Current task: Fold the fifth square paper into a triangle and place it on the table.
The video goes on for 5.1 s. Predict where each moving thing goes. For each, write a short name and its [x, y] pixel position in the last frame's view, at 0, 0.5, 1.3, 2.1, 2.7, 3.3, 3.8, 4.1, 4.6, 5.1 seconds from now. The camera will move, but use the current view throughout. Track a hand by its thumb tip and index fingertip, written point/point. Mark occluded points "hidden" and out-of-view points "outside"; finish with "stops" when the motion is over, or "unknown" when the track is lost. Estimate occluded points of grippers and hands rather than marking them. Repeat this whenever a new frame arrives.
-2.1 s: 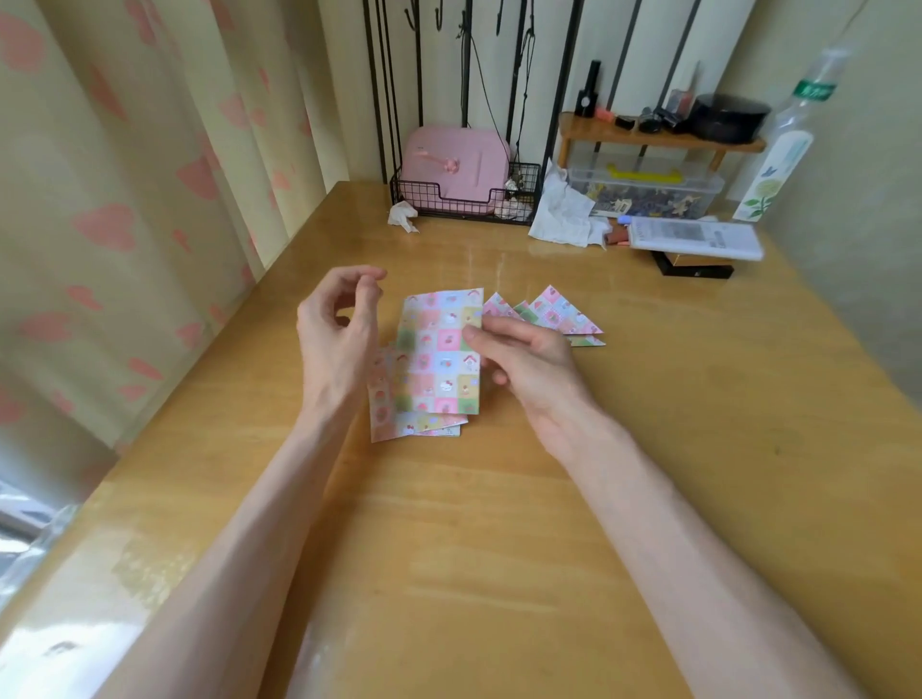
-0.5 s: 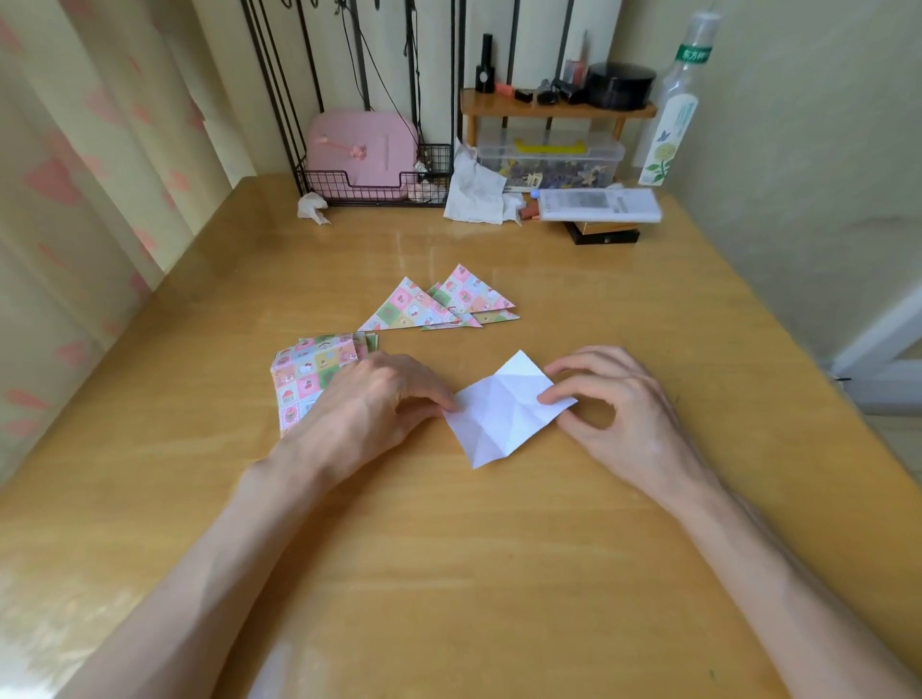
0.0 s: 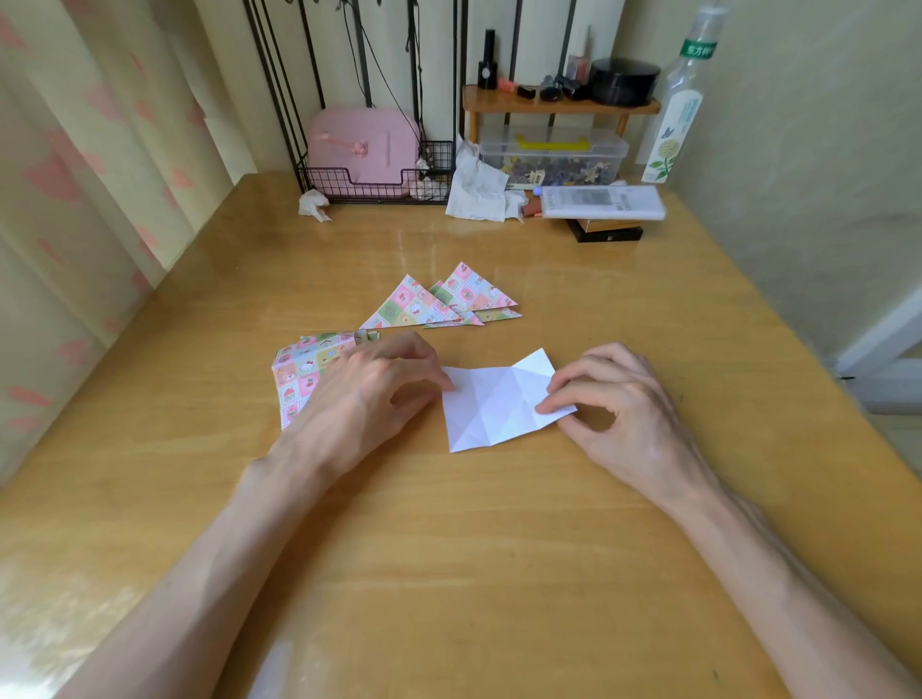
left hand: [431, 393]/[448, 387] [441, 398]/[450, 393] [464, 426]/[458, 415] [469, 399]/[437, 421] [469, 397]/[427, 421] [471, 392]/[424, 419] [455, 409]/[430, 421] [454, 407]/[430, 415] [456, 403]/[425, 416] [454, 410]/[434, 417]
right hand: [566, 415]/[546, 409] [575, 414]/[561, 407] [517, 427]/[519, 428] [502, 389]/[506, 388] [500, 389]/[502, 393] [504, 387]/[494, 388] [502, 385]/[485, 385] [504, 387]/[484, 386] [509, 382]/[486, 383] [513, 383]/[487, 386]

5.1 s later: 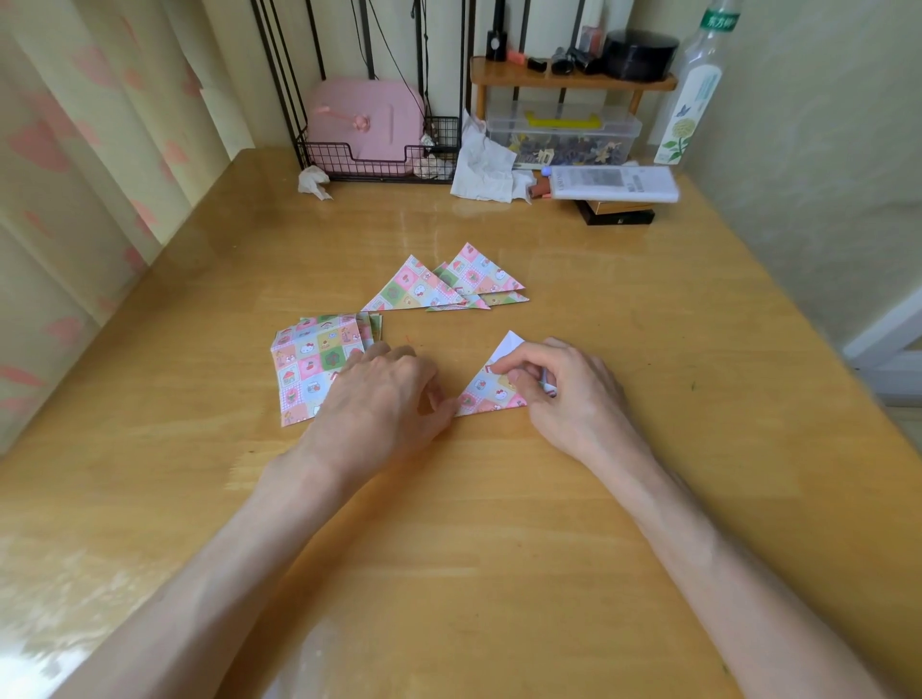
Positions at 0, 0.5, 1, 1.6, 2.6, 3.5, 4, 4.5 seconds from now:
left hand: [459, 395]/[438, 403] [443, 390]/[479, 390] [487, 410]/[480, 393] [490, 406]/[478, 389] [458, 408]/[476, 387] [395, 381]/[473, 381] [400, 384]/[475, 380] [458, 396]/[478, 387]
right hand: [520, 369]/[494, 372] [521, 370]/[494, 372] [519, 370]/[495, 372] [521, 372]/[497, 373] [464, 398]/[500, 371] [442, 413]/[494, 367] [444, 413]/[494, 366] [464, 398]/[501, 343]

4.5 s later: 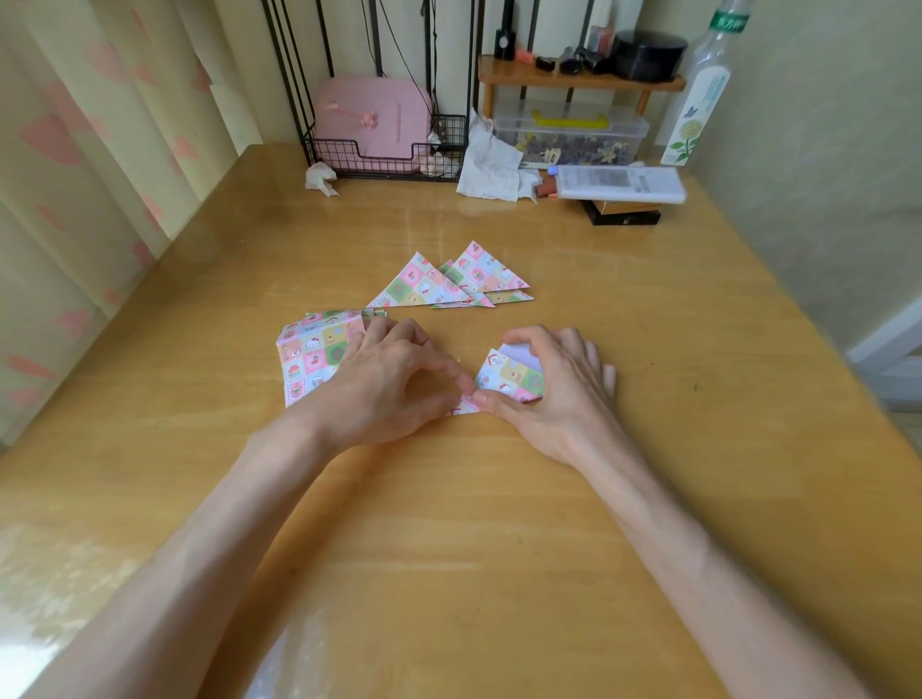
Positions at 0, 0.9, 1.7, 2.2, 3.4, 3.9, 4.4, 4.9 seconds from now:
pink patterned origami paper with white back: [513, 375] [523, 370] [522, 372] [522, 372] [494, 371] stops
left hand: [462, 393]/[482, 384] [498, 397]/[473, 388] [499, 399]/[474, 390] [500, 398]/[473, 389] [416, 379]/[478, 381] [387, 386]/[476, 379] [412, 386]/[476, 380] [438, 390]/[480, 385]
right hand: [468, 395]/[505, 341] [508, 383]/[542, 325] [533, 383]/[582, 317] [543, 383]/[587, 323] [454, 409]/[501, 393] [439, 408]/[506, 371] [437, 409]/[500, 372] [450, 404]/[511, 393]

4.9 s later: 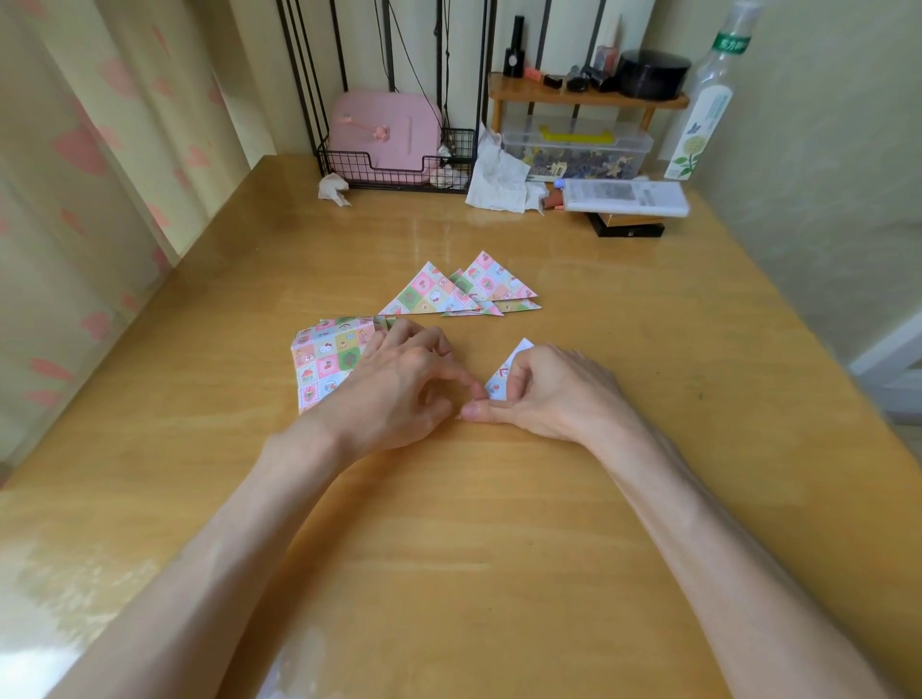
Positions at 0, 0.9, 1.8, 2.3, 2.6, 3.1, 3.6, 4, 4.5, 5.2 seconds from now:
pink patterned origami paper with white back: [503, 378] [533, 378] [536, 379] [535, 378] [534, 379] [537, 389] [522, 400] [518, 399] [515, 396] [514, 392]
left hand: [450, 395]/[490, 391] [506, 404]/[483, 396] [514, 400]/[514, 379] [513, 400]/[514, 376] [514, 401]/[514, 378] [481, 389]/[514, 380] [509, 395]/[507, 383] [507, 405]/[507, 382] [505, 423]/[506, 411] [519, 431]/[504, 421]
right hand: [461, 409]/[520, 400] [507, 400]/[551, 340] [532, 395]/[574, 330] [548, 394]/[577, 332] [553, 392]/[572, 341] [564, 374]/[559, 362] [550, 424]/[534, 397] [552, 418]/[538, 410] [534, 447]/[527, 437] [520, 422]/[525, 420]

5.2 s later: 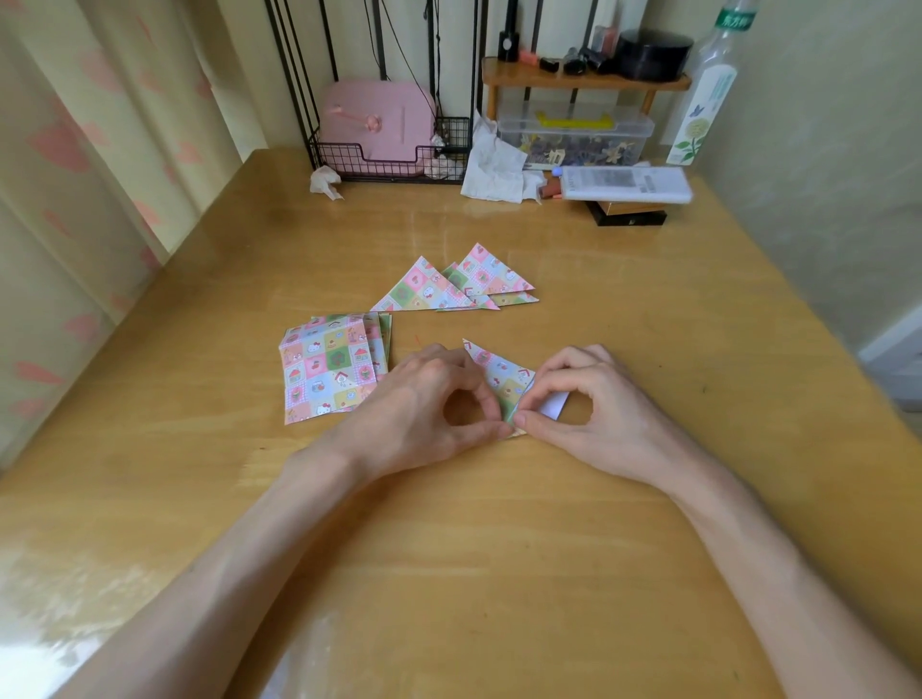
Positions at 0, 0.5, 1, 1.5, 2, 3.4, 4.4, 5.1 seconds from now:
left hand: [514, 430]/[500, 419] [510, 431]/[500, 416] [509, 431]/[499, 417] [510, 433]/[500, 418] [506, 444]/[503, 418] [508, 441]/[498, 412] [526, 426]/[503, 413] [513, 429]/[501, 393]
right hand: [516, 420]/[521, 418] [513, 418]/[520, 405] [516, 418]/[525, 400] [503, 426]/[519, 402] [494, 428]/[523, 403] [497, 422]/[522, 405] [520, 418]/[534, 407] [569, 405]/[532, 385]

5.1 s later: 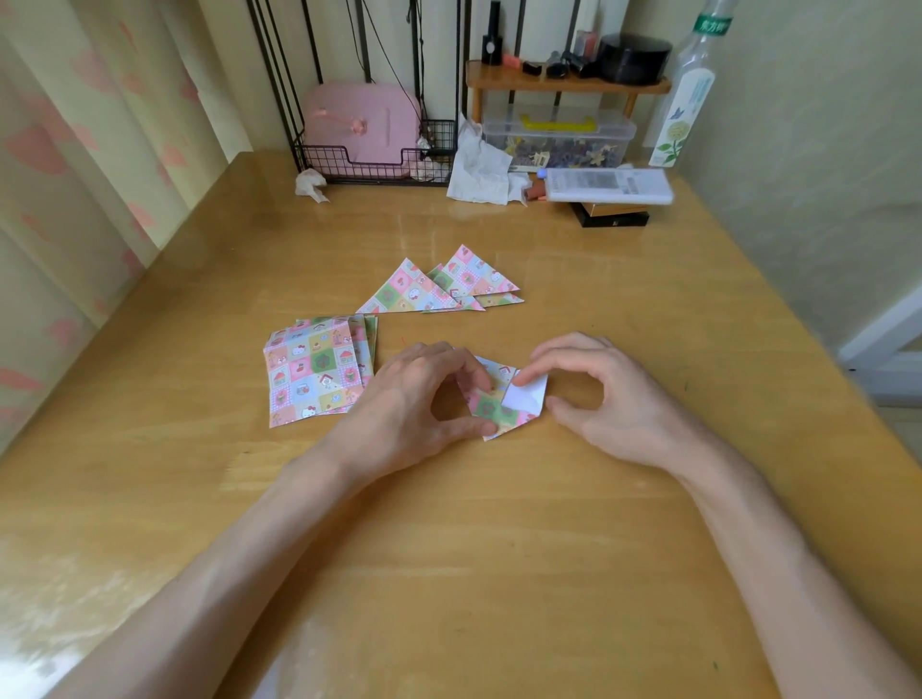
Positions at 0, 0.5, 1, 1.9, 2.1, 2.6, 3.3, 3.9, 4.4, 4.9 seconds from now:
pink patterned origami paper with white back: [500, 395] [499, 395] [515, 395] [510, 392] [512, 399] [509, 400] [507, 398] [494, 372] [489, 366] [492, 364]
left hand: [498, 428]/[486, 393] [505, 425]/[497, 376] [506, 414]/[493, 368] [486, 385]/[488, 385] [512, 417]/[507, 385] [513, 425]/[500, 354] [509, 427]/[507, 365] [486, 398]/[470, 385] [477, 396]/[460, 402] [477, 376]/[450, 391]
right hand: [554, 404]/[516, 385] [534, 420]/[524, 417] [528, 441]/[530, 421] [536, 424]/[536, 419] [555, 423]/[532, 412] [524, 390]/[517, 357] [512, 393]/[503, 362] [527, 402]/[525, 402] [518, 401]/[524, 393] [504, 374]/[549, 404]

